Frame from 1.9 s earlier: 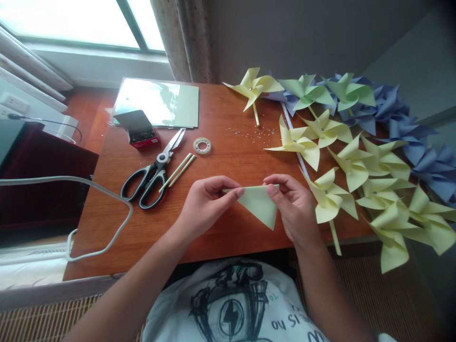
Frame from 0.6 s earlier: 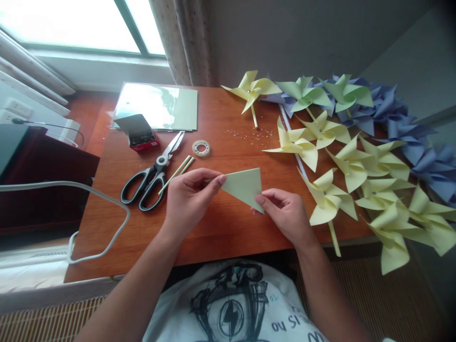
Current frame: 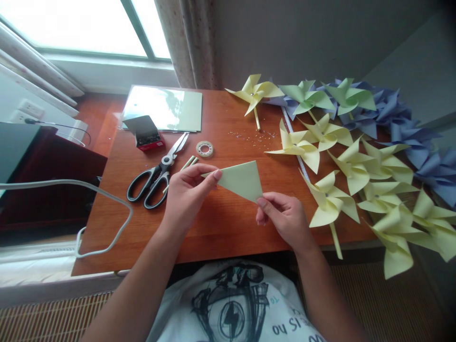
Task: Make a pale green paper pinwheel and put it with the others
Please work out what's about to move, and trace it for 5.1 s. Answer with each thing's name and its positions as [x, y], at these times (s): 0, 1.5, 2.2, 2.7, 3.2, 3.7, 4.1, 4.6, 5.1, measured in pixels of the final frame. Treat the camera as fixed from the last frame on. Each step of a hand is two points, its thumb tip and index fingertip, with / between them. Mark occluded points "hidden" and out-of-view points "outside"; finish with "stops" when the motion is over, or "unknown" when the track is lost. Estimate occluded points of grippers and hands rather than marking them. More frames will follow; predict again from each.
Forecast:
pale green paper square: [242, 180] [143, 185] [132, 178] [128, 177] [215, 180] [247, 179] [220, 155] stops
black and white scissors: [165, 165] [165, 165] [166, 171] [162, 175] [225, 183] [255, 153] [267, 168] [253, 170] [251, 171]
left hand: [223, 173]/[220, 173] [160, 197]/[157, 193] [152, 190]/[149, 188] [151, 184]/[147, 179] [226, 187]/[234, 175] [257, 191]/[260, 191] [225, 164]/[227, 176] [220, 163]/[221, 173] [222, 163]/[223, 173]
right hand: [257, 199]/[256, 211] [190, 186]/[188, 186] [170, 199]/[176, 190] [189, 197]/[182, 187] [254, 201]/[244, 188] [252, 203]/[257, 177] [268, 197]/[262, 183] [256, 200]/[253, 187] [247, 204]/[248, 187]

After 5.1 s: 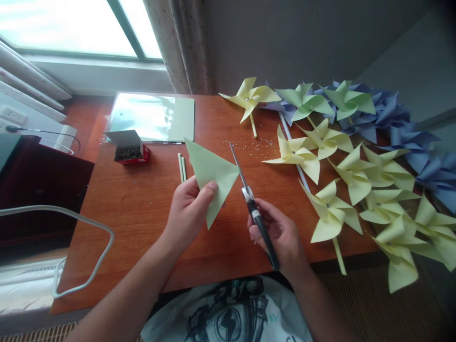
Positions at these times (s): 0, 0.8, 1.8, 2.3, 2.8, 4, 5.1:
pale green paper square: [212, 175] [209, 173] [211, 174] [212, 173] [228, 182] [250, 206] [247, 197]
black and white scissors: [249, 196] [251, 195] [250, 195] [256, 183] [261, 173] [268, 176] [290, 177]
left hand: [217, 182]/[218, 192] [213, 183]/[214, 192] [215, 185]/[215, 194] [215, 183]/[217, 192] [238, 192]/[237, 196] [245, 215]/[249, 206] [226, 195]/[233, 192]
right hand: [246, 227]/[246, 204] [249, 229]/[250, 205] [245, 232]/[250, 203] [251, 210]/[254, 196] [245, 207]/[259, 184] [259, 206]/[244, 194] [273, 213]/[282, 190]

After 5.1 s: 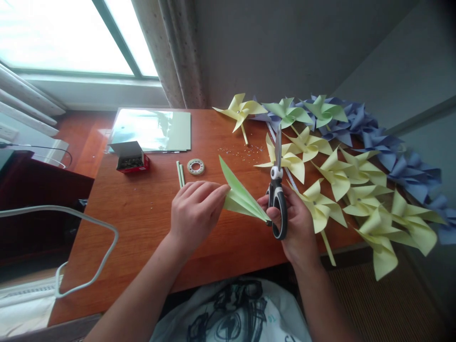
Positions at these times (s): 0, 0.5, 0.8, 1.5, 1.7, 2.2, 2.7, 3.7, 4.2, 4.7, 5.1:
pale green paper square: [241, 197] [237, 196] [241, 194] [239, 193] [236, 189] [235, 187] [241, 191] [220, 173] [196, 148] [214, 159] [186, 146]
black and white scissors: [276, 176] [264, 177] [264, 177] [270, 177] [274, 177] [279, 179] [288, 172] [316, 161] [248, 207] [236, 203] [251, 201]
left hand: [222, 196]/[229, 193] [224, 197]/[229, 196] [224, 199]/[231, 196] [216, 185]/[216, 185] [214, 182]/[212, 180] [214, 183]/[215, 183] [225, 199]/[228, 189] [219, 188]/[217, 195] [205, 178]/[208, 163] [215, 185]/[219, 174] [197, 177]/[199, 174]
right hand: [264, 208]/[272, 189] [254, 211]/[267, 186] [258, 206]/[266, 186] [260, 206]/[270, 185] [260, 205]/[273, 185] [263, 205]/[273, 186] [274, 199]/[284, 179] [293, 188]/[311, 178] [248, 235]/[263, 226] [241, 220]/[246, 217] [245, 230]/[253, 226]

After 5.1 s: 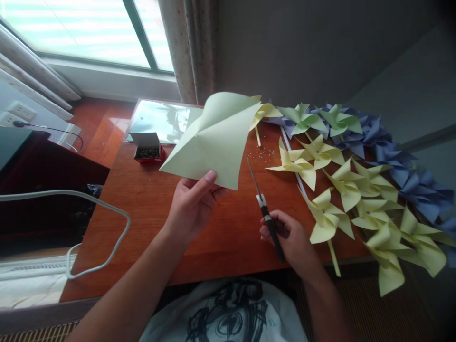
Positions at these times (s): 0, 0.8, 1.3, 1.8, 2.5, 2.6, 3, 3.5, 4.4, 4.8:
pale green paper square: [210, 141] [220, 163] stops
black and white scissors: [262, 201] [251, 215] stops
left hand: [217, 172]/[219, 170] [231, 180]/[231, 188] [232, 180]/[232, 190] [236, 181]/[235, 192] stops
right hand: [256, 229]/[262, 226] [254, 246]/[254, 243] [257, 243]/[253, 242] [254, 242]/[252, 240] [255, 242]/[251, 240] [255, 242]/[251, 240] [253, 241]/[250, 239] [254, 241]/[251, 238] [250, 242]/[252, 241] [249, 243]/[255, 244]

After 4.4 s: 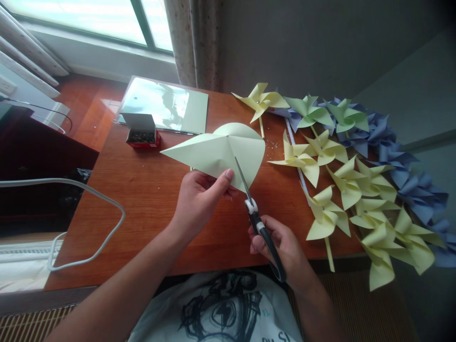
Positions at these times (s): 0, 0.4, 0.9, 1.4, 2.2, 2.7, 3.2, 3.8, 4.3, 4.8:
pale green paper square: [224, 152] [225, 151] [223, 155] [225, 161] [233, 165] [232, 164] [231, 163] [230, 164] [220, 156] [244, 173]
black and white scissors: [252, 207] [252, 207] [251, 209] [250, 212] [255, 213] [255, 212] [256, 212] [256, 211] [251, 215] [343, 175]
left hand: [237, 173]/[235, 185] [236, 173]/[235, 186] [233, 174]/[231, 181] [231, 171]/[229, 171] [241, 178]/[238, 174] [239, 177]/[237, 173] [240, 176]/[237, 171] [238, 177]/[236, 169] [228, 170]/[227, 167] [233, 185]/[234, 177]
right hand: [250, 238]/[251, 236] [249, 239]/[253, 239] [245, 243]/[253, 241] [244, 247]/[252, 243] [253, 232]/[249, 236] [250, 232]/[248, 234] [250, 232]/[249, 235] [252, 232]/[254, 239] [256, 251]/[252, 246] [318, 202]/[308, 195]

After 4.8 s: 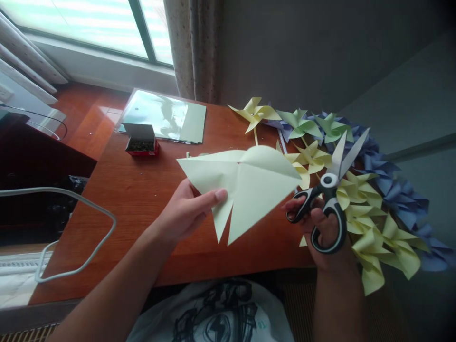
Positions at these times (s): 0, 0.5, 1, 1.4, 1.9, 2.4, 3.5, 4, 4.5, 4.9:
pale green paper square: [239, 181] [248, 194] [243, 171] [228, 154] [206, 150] [218, 158] [219, 157] [218, 158] [214, 160] [215, 160]
black and white scissors: [329, 182] [334, 183] [299, 201] [272, 214] [250, 230] [246, 221] stops
left hand: [228, 192]/[230, 184] [221, 177]/[228, 188] [254, 202]/[250, 192] [226, 178]/[223, 178] [214, 169]/[210, 166] [228, 181]/[224, 179] [231, 182]/[227, 184] [231, 182]/[226, 183] [232, 181]/[227, 190] [232, 182]/[226, 189]
right hand: [308, 208]/[299, 202] [291, 202]/[296, 196] unknown

